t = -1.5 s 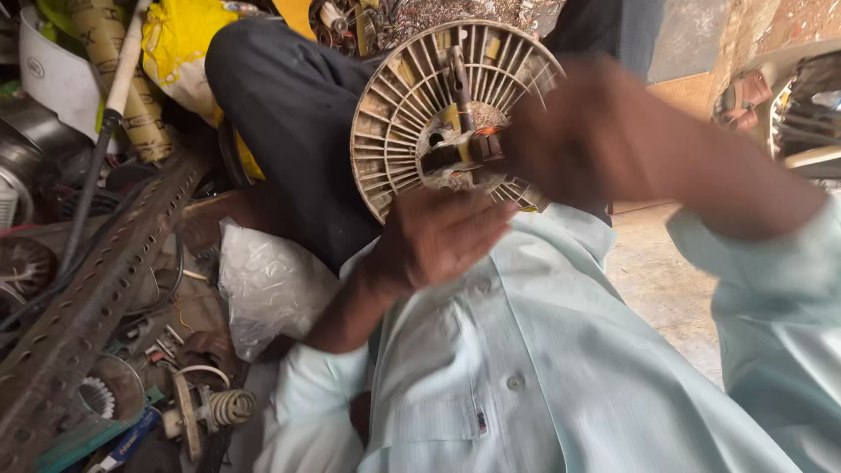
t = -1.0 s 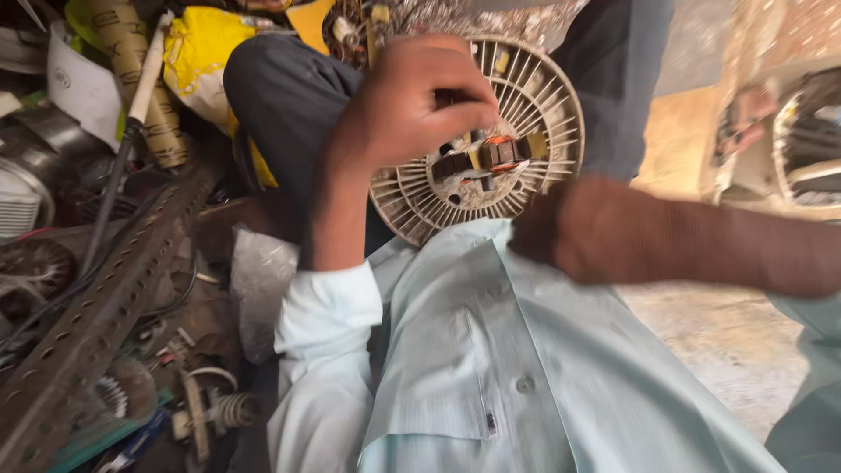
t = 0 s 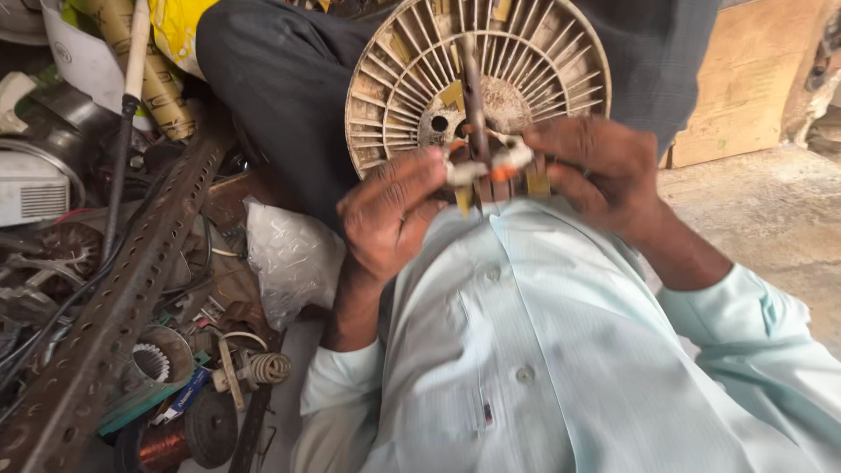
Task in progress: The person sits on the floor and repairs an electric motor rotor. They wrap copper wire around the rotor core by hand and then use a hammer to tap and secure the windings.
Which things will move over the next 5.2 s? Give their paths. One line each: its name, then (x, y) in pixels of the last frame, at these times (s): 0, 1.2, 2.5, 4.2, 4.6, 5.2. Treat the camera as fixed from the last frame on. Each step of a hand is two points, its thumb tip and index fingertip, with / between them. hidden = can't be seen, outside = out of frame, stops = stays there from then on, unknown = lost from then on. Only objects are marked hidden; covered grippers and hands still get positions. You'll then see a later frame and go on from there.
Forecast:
motor rotor with copper windings: (484, 171) (490, 142) (499, 151) (486, 153) (495, 149) (505, 137)
left hand: (448, 197)/(439, 168) (479, 178)/(475, 147) (546, 103)/(521, 87) (495, 218)/(492, 214) (521, 80)/(489, 83) (513, 226)/(527, 211)
right hand: (540, 171)/(535, 140) (549, 115)/(524, 79) (590, 113)/(596, 104) (515, 173)/(497, 163) unknown

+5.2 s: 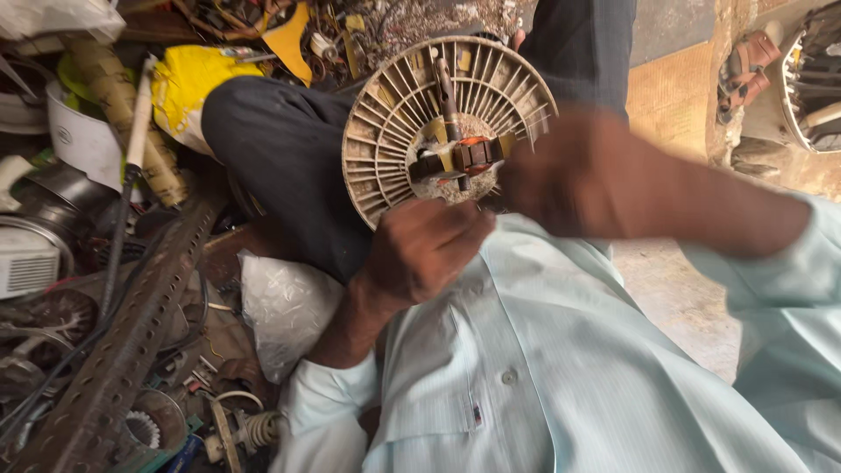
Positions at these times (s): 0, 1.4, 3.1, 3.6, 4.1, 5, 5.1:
motor rotor with copper windings: (460, 158) (412, 132) (434, 138) (442, 137) (430, 150) (442, 144) (443, 137)
round beige plastic fan grille: (451, 139) (448, 129) (420, 121) stops
left hand: (479, 232)/(488, 215) (425, 30)/(393, 37) (469, 196)/(471, 184) (439, 88)/(429, 80) (441, 115)/(415, 87) (435, 98)/(423, 89) (457, 153)/(445, 143)
right hand: (525, 216)/(512, 203) (517, 90)/(520, 75) (479, 151)/(467, 144) (521, 199)/(506, 186) unknown

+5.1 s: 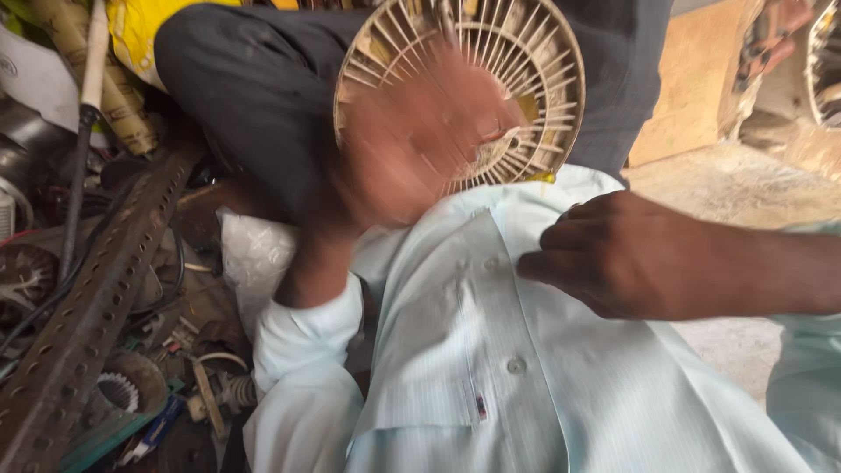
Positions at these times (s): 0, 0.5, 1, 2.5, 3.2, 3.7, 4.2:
motor rotor with copper windings: (473, 121) (473, 138) (477, 123) (461, 141) (475, 145) (489, 137) (473, 138)
left hand: (491, 144)/(479, 132) (482, 99)/(457, 99) (477, 165)/(468, 160) (499, 79)/(458, 66) (491, 223)/(491, 210) (467, 129)/(463, 126) (482, 79)/(460, 69)
right hand: (565, 285)/(530, 263) (524, 50)/(515, 41) (501, 69)/(483, 54) (543, 17)/outside (498, 115)/(509, 107) (556, 244)/(531, 240) (543, 166)/(552, 156)

